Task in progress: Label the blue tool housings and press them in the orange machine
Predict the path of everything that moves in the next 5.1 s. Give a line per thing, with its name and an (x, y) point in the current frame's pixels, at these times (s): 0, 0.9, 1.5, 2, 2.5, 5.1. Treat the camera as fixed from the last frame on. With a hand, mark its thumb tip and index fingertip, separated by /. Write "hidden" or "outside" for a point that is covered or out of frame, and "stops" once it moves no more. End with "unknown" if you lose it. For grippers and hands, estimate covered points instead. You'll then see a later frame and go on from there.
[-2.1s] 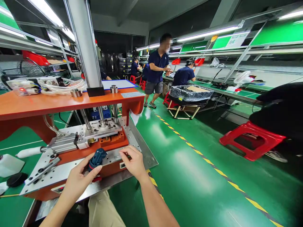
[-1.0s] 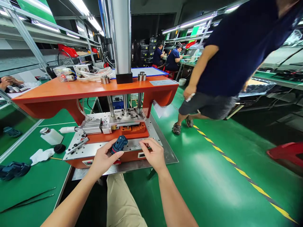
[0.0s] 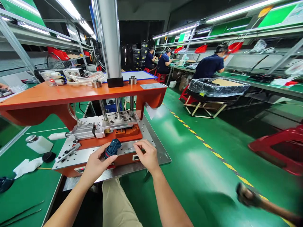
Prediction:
right hand: (137, 145)/(134, 147) (136, 146)/(134, 147) (136, 146)/(134, 147) (136, 146)/(134, 148) (128, 129)/(126, 124) unknown

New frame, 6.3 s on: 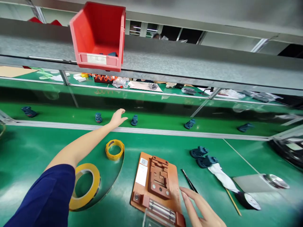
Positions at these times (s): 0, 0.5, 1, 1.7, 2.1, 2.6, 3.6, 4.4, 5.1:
blue tool housing: (134, 120) (183, 140) (197, 145) (172, 165) (161, 174) stops
black tweezers: (189, 181) (189, 181) (189, 181) (189, 181) (189, 181) (196, 192) (217, 183) (158, 166) (186, 162)
yellow label roll with loose strip: (84, 186) (84, 186) (84, 186) (84, 186) (84, 186) (84, 186) (85, 187) (81, 192) (88, 184)
clear hinged jig lid: (159, 221) (159, 221) (159, 221) (159, 221) (159, 221) (163, 193) (152, 190) stops
left hand: (126, 117)/(124, 111) (185, 138)/(183, 134) (202, 147)/(199, 142) (173, 149)/(172, 153) (148, 222)/(150, 216) (164, 192)/(168, 185) (123, 158)/(120, 151) (123, 167)/(121, 164) (142, 178)/(140, 168)
right hand: (186, 200)/(181, 192) (199, 209)/(191, 207) (200, 212)/(192, 211) (167, 176)/(174, 151) (159, 188)/(161, 161) (202, 200)/(201, 192) (208, 191)/(200, 182) (147, 169)/(147, 168) (180, 167)/(176, 168)

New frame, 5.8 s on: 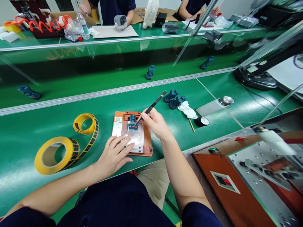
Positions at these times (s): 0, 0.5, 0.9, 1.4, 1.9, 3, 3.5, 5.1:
blue tool housing: (133, 123) (133, 123) (133, 123) (133, 123) (133, 123) (133, 123) (132, 124) (139, 131)
black tweezers: (150, 108) (151, 110) (151, 109) (150, 109) (170, 114) (164, 130) stops
clear hinged jig lid: (134, 137) (134, 137) (134, 137) (134, 137) (132, 133) (135, 168) (130, 168) (130, 168)
left hand: (130, 157)/(135, 145) (129, 156)/(135, 145) (129, 156)/(134, 145) (137, 155)/(136, 133) (136, 143)/(130, 118) (126, 171)/(135, 165) (127, 165)/(136, 162) (147, 118)/(145, 124)
right hand: (143, 113)/(143, 114) (144, 113)/(143, 114) (143, 114)/(143, 115) (143, 115)/(142, 116) (163, 119)/(162, 117) (137, 131)/(130, 128) (128, 133)/(136, 124) (142, 136)/(138, 129)

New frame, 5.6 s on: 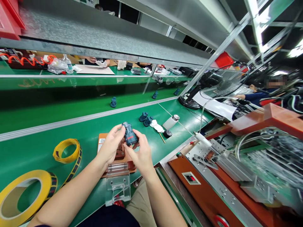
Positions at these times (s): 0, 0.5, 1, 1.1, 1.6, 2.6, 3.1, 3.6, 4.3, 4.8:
blue tool housing: (130, 134) (128, 130) (137, 136) (139, 138) (138, 145) (157, 184) (153, 173) (152, 172) (176, 182) outside
left hand: (128, 128)/(128, 126) (130, 127)/(132, 126) (134, 132)/(140, 132) (138, 136)/(141, 133) (146, 148)/(147, 143) (154, 194)/(163, 181) (151, 180)/(155, 165) (148, 176)/(153, 163) (169, 186)/(174, 174) outside
right hand: (127, 143)/(132, 130) (128, 139)/(131, 128) (135, 145)/(140, 133) (137, 146)/(141, 134) (137, 159)/(144, 144) (153, 159)/(149, 154) (154, 158)/(150, 153) (164, 170)/(163, 162) outside outside

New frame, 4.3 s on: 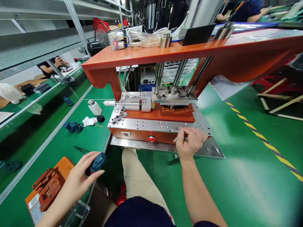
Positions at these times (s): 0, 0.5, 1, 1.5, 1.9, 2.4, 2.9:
blue tool housing: (98, 163) (151, 147) (150, 146) (147, 147) (147, 148) (149, 147) (149, 131)
left hand: (101, 169)/(101, 155) (147, 156)/(151, 142) (146, 155)/(149, 143) (145, 152)/(149, 143) (145, 152)/(150, 143) (146, 155)/(149, 144) (152, 136)/(151, 125)
right hand: (181, 131)/(180, 129) (181, 131)/(180, 129) (181, 132)/(180, 129) (183, 131)/(181, 127) (183, 131)/(182, 128) (182, 131)/(180, 128) (180, 107)/(179, 101)

